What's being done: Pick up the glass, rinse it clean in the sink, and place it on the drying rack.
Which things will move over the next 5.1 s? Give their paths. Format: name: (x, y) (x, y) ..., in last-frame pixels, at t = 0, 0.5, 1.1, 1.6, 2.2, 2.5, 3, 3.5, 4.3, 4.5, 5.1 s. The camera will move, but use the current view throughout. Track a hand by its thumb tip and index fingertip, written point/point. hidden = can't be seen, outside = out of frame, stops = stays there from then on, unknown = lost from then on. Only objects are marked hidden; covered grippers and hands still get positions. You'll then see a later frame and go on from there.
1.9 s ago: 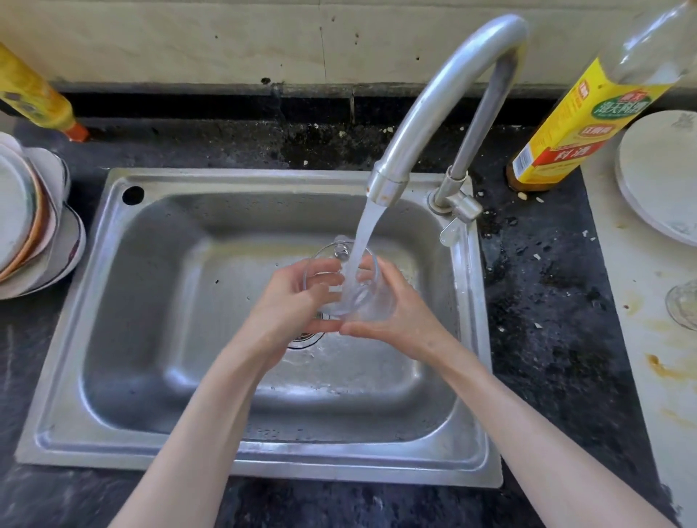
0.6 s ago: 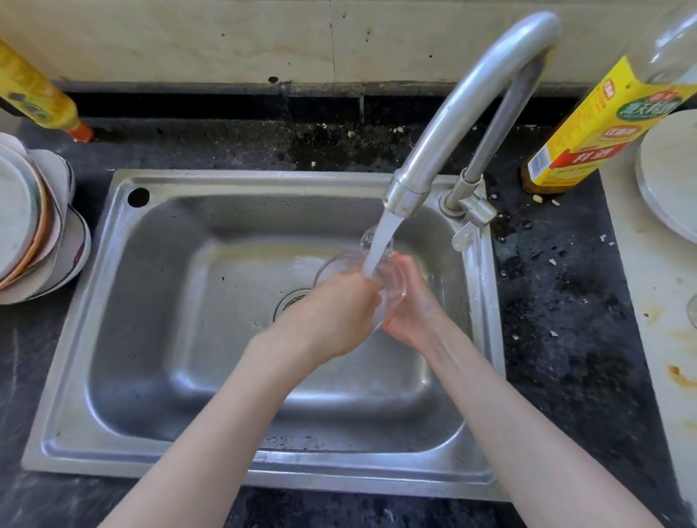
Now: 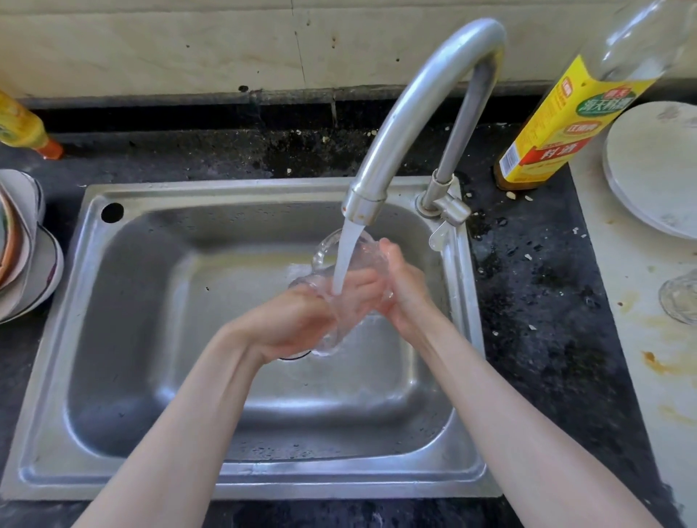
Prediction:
smooth clear glass mug: (344, 294) (347, 289) (348, 295) (348, 318) (337, 302) (343, 307) (347, 289) (361, 294) (373, 277) (368, 272) (356, 284)
metal faucet lever: (442, 234) (442, 234) (442, 234) (442, 234) (442, 234) (442, 234) (442, 234) (442, 234) (442, 234) (451, 216) (456, 210)
left hand: (355, 318)/(386, 285) (354, 318)/(373, 291) (337, 295)/(376, 285) (334, 311)/(365, 294) (312, 282)/(334, 295) (332, 256)/(322, 307) (367, 306)/(318, 240) (393, 319)/(352, 235) (409, 303)/(372, 210) (406, 299)/(371, 208) (345, 257)/(295, 252)
right hand: (377, 241)/(357, 252) (382, 243)/(363, 250) (381, 243)/(355, 255) (365, 267)/(353, 256) (352, 270)/(357, 244) (365, 281)/(356, 294) (353, 277)/(324, 289) (377, 279)/(345, 290) (422, 250)/(419, 247) (441, 235)/(434, 224) (427, 284)/(413, 317)

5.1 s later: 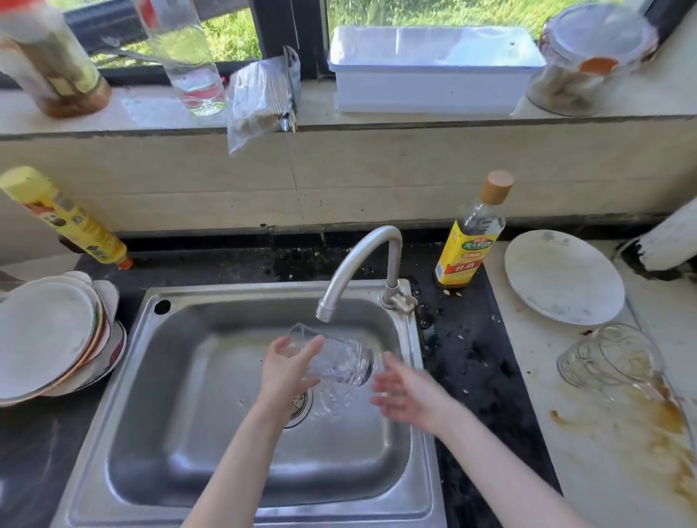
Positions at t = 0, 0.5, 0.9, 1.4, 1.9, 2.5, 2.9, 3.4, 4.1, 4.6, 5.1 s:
smooth clear glass mug: (332, 357) (343, 384) (342, 384) (353, 413) outside hidden hidden hidden hidden hidden hidden
left hand: (323, 339)/(292, 335) (314, 376)/(322, 391) (306, 378)/(336, 413) (304, 414)/(298, 373) outside unknown
right hand: (379, 356)/(372, 381) (349, 384)/(368, 383) (340, 390)/(362, 349) (334, 422)/(356, 380) outside unknown

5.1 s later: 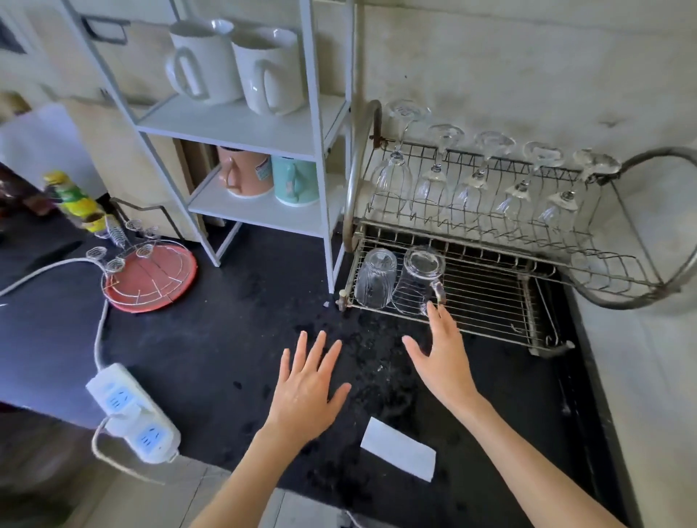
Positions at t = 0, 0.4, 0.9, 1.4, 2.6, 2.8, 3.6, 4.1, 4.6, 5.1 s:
left hand: (350, 381)/(336, 339) outside outside outside outside outside outside outside outside outside
right hand: (403, 334)/(428, 296) outside/(256, 477) outside outside outside outside outside outside outside outside

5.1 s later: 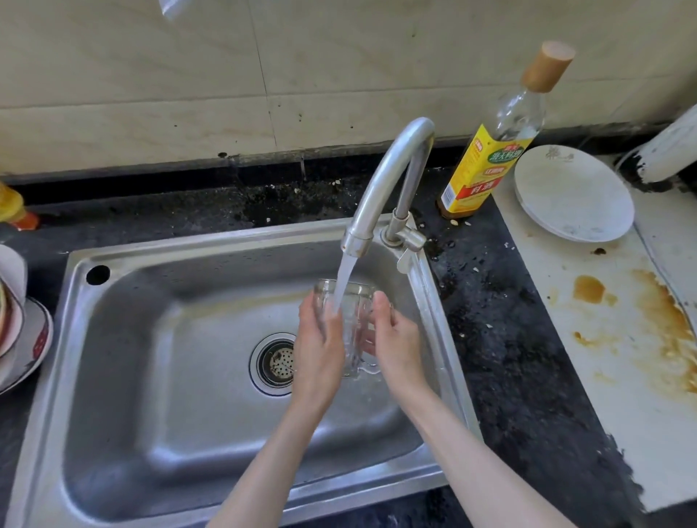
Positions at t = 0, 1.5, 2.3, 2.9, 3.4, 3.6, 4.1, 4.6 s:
patterned clear glass mug: (344, 324) (280, 321) (327, 296) (351, 298) (351, 337) (357, 330) (337, 331) (317, 338)
left hand: (335, 302)/(327, 290) (295, 286)/(282, 288) (337, 312)/(314, 272) (342, 295)/(343, 274) (314, 281)/(318, 289) (326, 304)/(334, 296) (302, 327)/(312, 330) (280, 315)/(289, 313)
right hand: (373, 290)/(354, 324) (308, 333)/(312, 292) (344, 273)/(327, 276) (349, 279)/(338, 280) (345, 314)/(348, 311) (365, 298)/(353, 308) (318, 342)/(341, 304) (357, 314)/(328, 340)

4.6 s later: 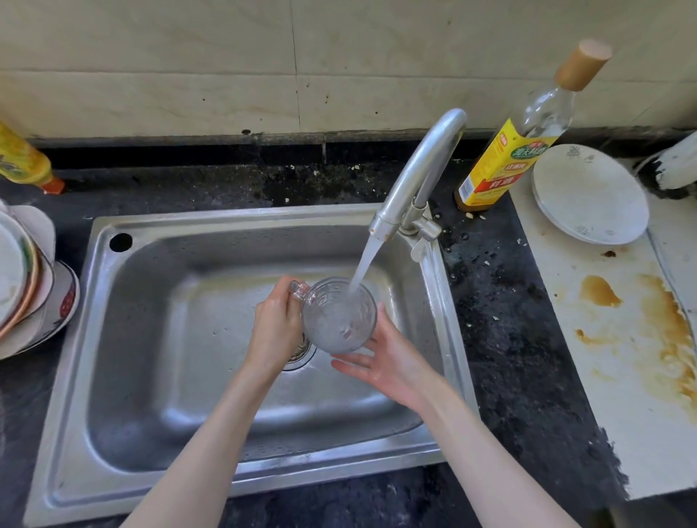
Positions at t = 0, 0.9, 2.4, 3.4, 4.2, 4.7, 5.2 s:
patterned clear glass mug: (339, 315) (346, 305) (355, 303) (349, 314) (361, 302) (356, 300) (349, 304)
left hand: (297, 292)/(306, 291) (383, 334)/(368, 324) (362, 287)/(374, 288) (391, 290)/(397, 290) (391, 312)/(392, 303) (345, 322)/(361, 309) (346, 324)/(369, 317)
right hand: (371, 297)/(341, 320) (361, 292)/(348, 307) (385, 304)/(364, 280) (385, 286)/(366, 281) (388, 289)/(356, 285) (392, 291)/(375, 289) (409, 260)/(404, 257)

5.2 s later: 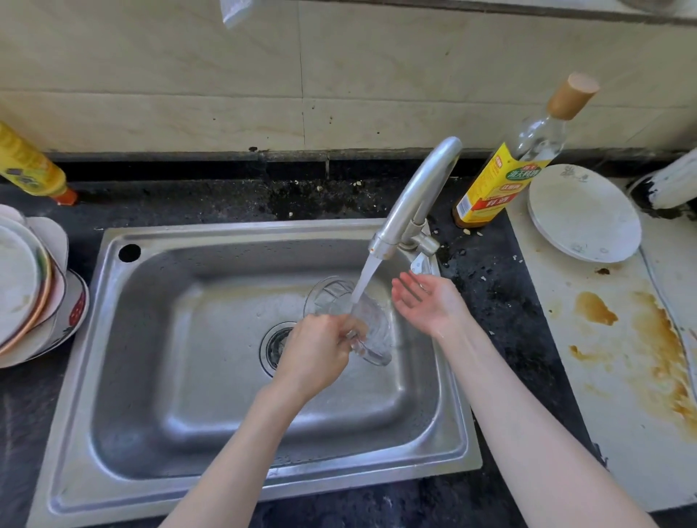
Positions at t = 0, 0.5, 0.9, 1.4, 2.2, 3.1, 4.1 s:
patterned clear glass mug: (348, 318) (362, 296) (356, 312) (369, 322) (430, 368) hidden hidden
metal faucet lever: (421, 263) (432, 241) (434, 244) (434, 244) (434, 244) hidden hidden
left hand: (345, 337)/(368, 330) (358, 316)/(376, 312) (352, 317)/(356, 306) (355, 334)/(357, 322) (357, 387)/(340, 331) unknown
right hand: (407, 275)/(402, 272) (453, 229)/(440, 229) (413, 308)/(405, 302) (347, 330)/(365, 302) (393, 379)/(432, 336) unknown

